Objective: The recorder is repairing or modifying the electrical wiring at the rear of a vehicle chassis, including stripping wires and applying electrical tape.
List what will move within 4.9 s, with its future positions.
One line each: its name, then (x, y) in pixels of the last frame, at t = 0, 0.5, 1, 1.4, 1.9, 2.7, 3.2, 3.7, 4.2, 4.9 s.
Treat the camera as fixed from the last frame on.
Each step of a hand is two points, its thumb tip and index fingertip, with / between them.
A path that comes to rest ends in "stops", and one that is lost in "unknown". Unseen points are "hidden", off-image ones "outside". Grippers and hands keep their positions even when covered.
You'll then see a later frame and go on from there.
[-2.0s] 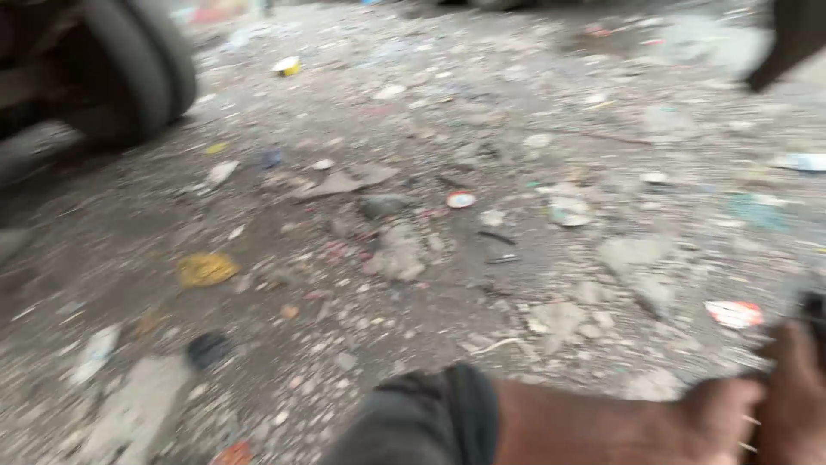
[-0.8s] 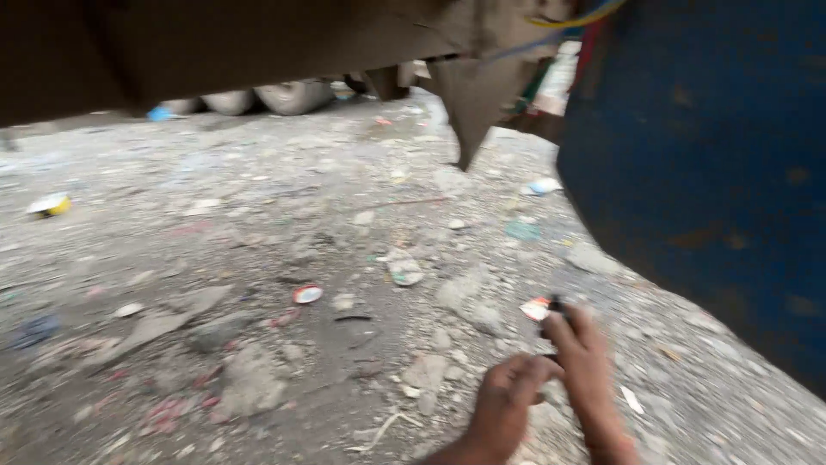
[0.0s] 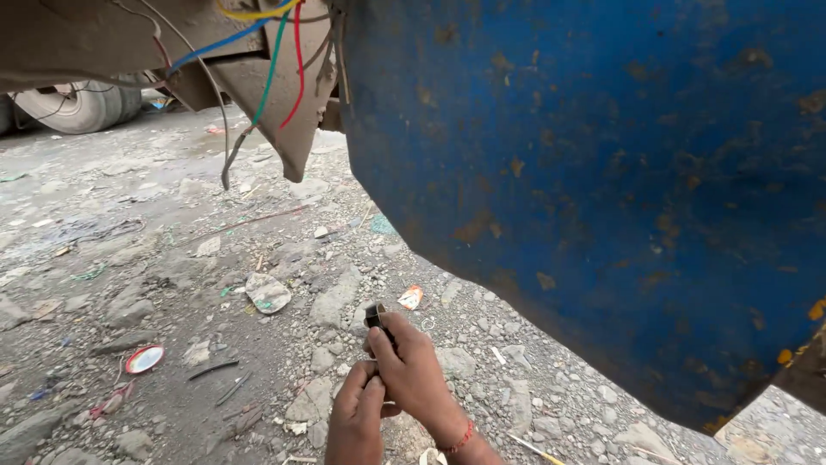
black electrical tape roll: (376, 319) (383, 320) (395, 318) (355, 236) (308, 169) (309, 208) (301, 181) (321, 214) (326, 212) (301, 163)
green wire: (271, 71) (271, 71) (271, 71) (327, 96) (326, 107) (290, 130) (317, 137) (321, 161) (348, 132) (336, 138)
left hand: (379, 374)/(398, 369) (387, 381)/(399, 378) (291, 280)/(285, 253) (283, 166)/(288, 153) (274, 173)/(285, 170) (263, 172)/(275, 168) (282, 195)/(284, 157) (289, 198)/(295, 188) (304, 207)/(318, 197) (303, 184)/(311, 232)
right hand: (377, 331)/(375, 332) (380, 336)/(383, 343) (395, 346)/(396, 342) (369, 276)/(361, 253) (314, 194)/(311, 174) (326, 234)/(316, 231) (316, 205)/(307, 199) (334, 238)/(330, 234) (349, 248)/(328, 192) (316, 214)/(311, 190)

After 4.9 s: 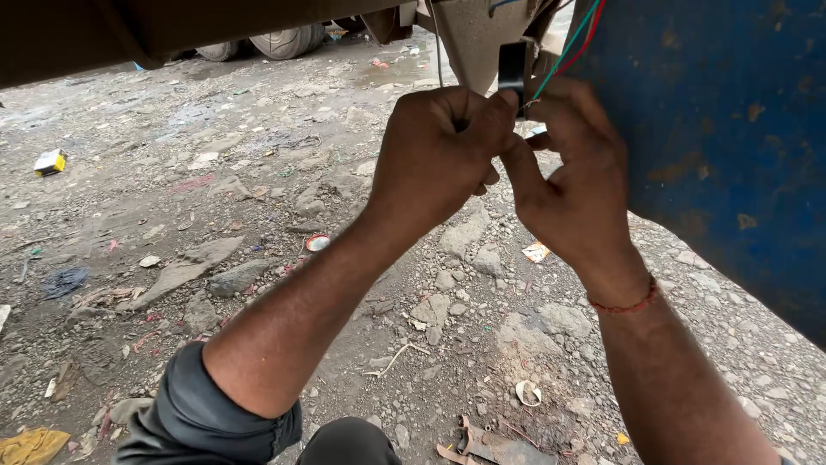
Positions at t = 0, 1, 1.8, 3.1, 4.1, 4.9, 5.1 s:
black electrical tape roll: (516, 75) (537, 64) (587, 143) (568, 76) (618, 133) (589, 128) (608, 143)
green wire: (565, 49) (584, 45) (589, 57) (609, 29) (614, 57) (603, 69) (600, 66)
left hand: (516, 95)/(506, 143) (525, 128)/(518, 150) (528, 122)/(536, 107) (540, 143)/(551, 120) (551, 134)/(561, 117) (550, 117)/(544, 134) (548, 118)/(548, 118)
right hand: (516, 127)/(519, 102) (581, 113)/(598, 76) (631, 159)/(605, 162) (601, 142)/(623, 90) (650, 163)/(627, 149) (615, 122)/(607, 142) (658, 145)/(633, 160)

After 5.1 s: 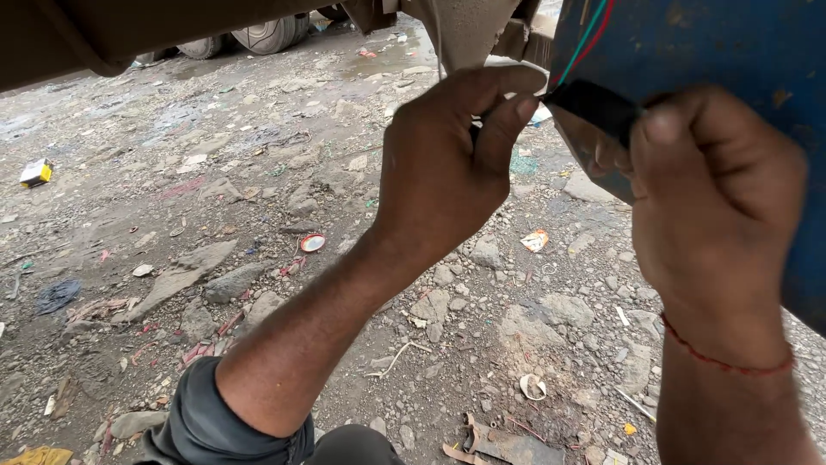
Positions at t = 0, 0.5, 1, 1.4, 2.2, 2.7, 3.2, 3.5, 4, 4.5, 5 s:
black electrical tape roll: (594, 127) (531, 78) (568, 131) (517, 69) (563, 143) (519, 91) (560, 138) (516, 125) (531, 80) (530, 136) (486, 94)
green wire: (582, 43) (589, 37) (599, 44) (596, 38) (597, 45) (584, 46) (602, 45) (590, 44) (590, 31) (579, 42) (569, 35)
left hand: (529, 103)/(530, 103) (540, 87)/(534, 135) (538, 106)/(537, 97) (550, 114)/(536, 151) (520, 129)/(527, 118) (530, 101)/(514, 163) (524, 138)/(532, 124) (523, 142)/(532, 124) (517, 96)/(504, 124) (504, 131)/(513, 112) (513, 144)/(512, 139)
right hand: (648, 126)/(622, 144) (573, 112)/(568, 89) (579, 158)/(592, 173) (591, 105)/(589, 77) (547, 154)/(561, 151) (567, 120)/(553, 102) (557, 157)/(575, 169) (532, 166)/(555, 150) (539, 111)/(541, 110) (527, 156)/(538, 157) (536, 134)/(536, 105)

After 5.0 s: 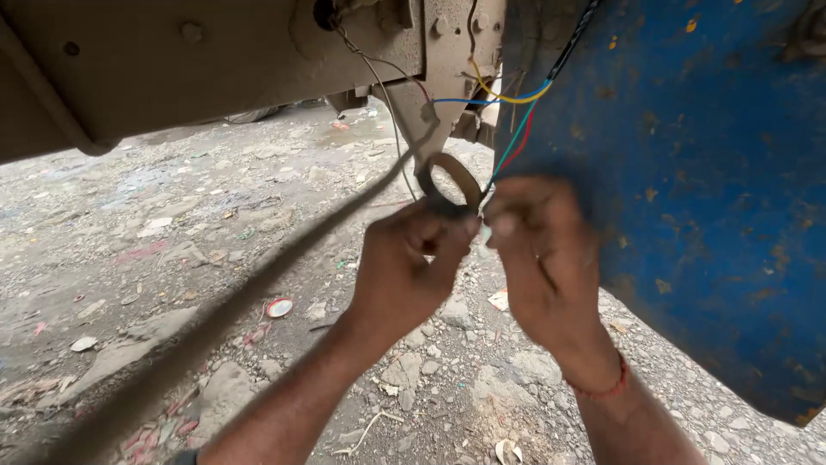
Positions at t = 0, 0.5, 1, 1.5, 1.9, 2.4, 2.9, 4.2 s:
black electrical tape roll: (449, 185) (483, 200) (483, 230) (468, 202) (498, 237) hidden hidden hidden
green wire: (514, 142) (528, 144) (523, 149) (522, 139) (530, 144) (521, 146) (513, 148) (486, 142)
red wire: (523, 142) (523, 142) (523, 142) (523, 142) (523, 142) (523, 142) (523, 142) (528, 125)
left hand: (474, 227)/(473, 221) (459, 215)/(458, 210) (461, 228)/(472, 213) (471, 200)/(471, 240) (490, 204)/(491, 197) (468, 180)/(464, 189) (486, 178)/(484, 180) (478, 143)/(485, 148)
right hand: (492, 222)/(491, 196) (484, 217)/(486, 212) (481, 245)/(494, 241) (485, 221)/(492, 206) (483, 234)/(502, 207) (490, 318)/(494, 310) (457, 411)/(456, 395) (524, 147)/(536, 143)

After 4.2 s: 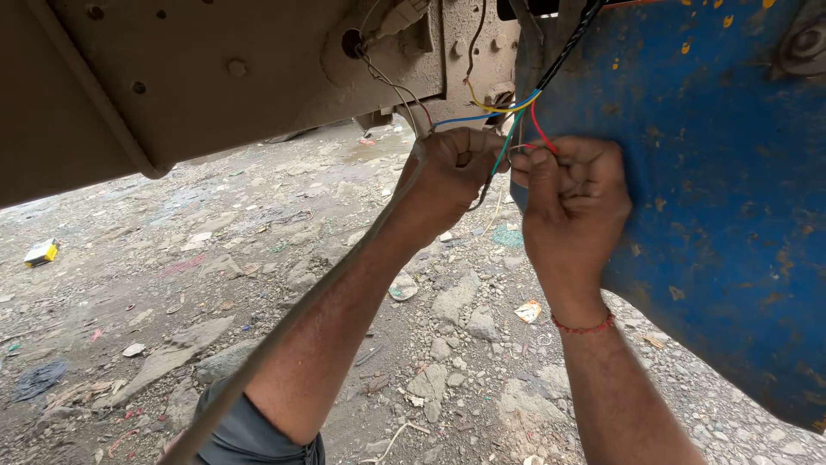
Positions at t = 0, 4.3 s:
green wire: (505, 146) (414, 115)
red wire: (539, 130) (410, 113)
left hand: (496, 148)/(504, 152) (402, 148)/(404, 147)
right hand: (541, 150)/(553, 146) outside

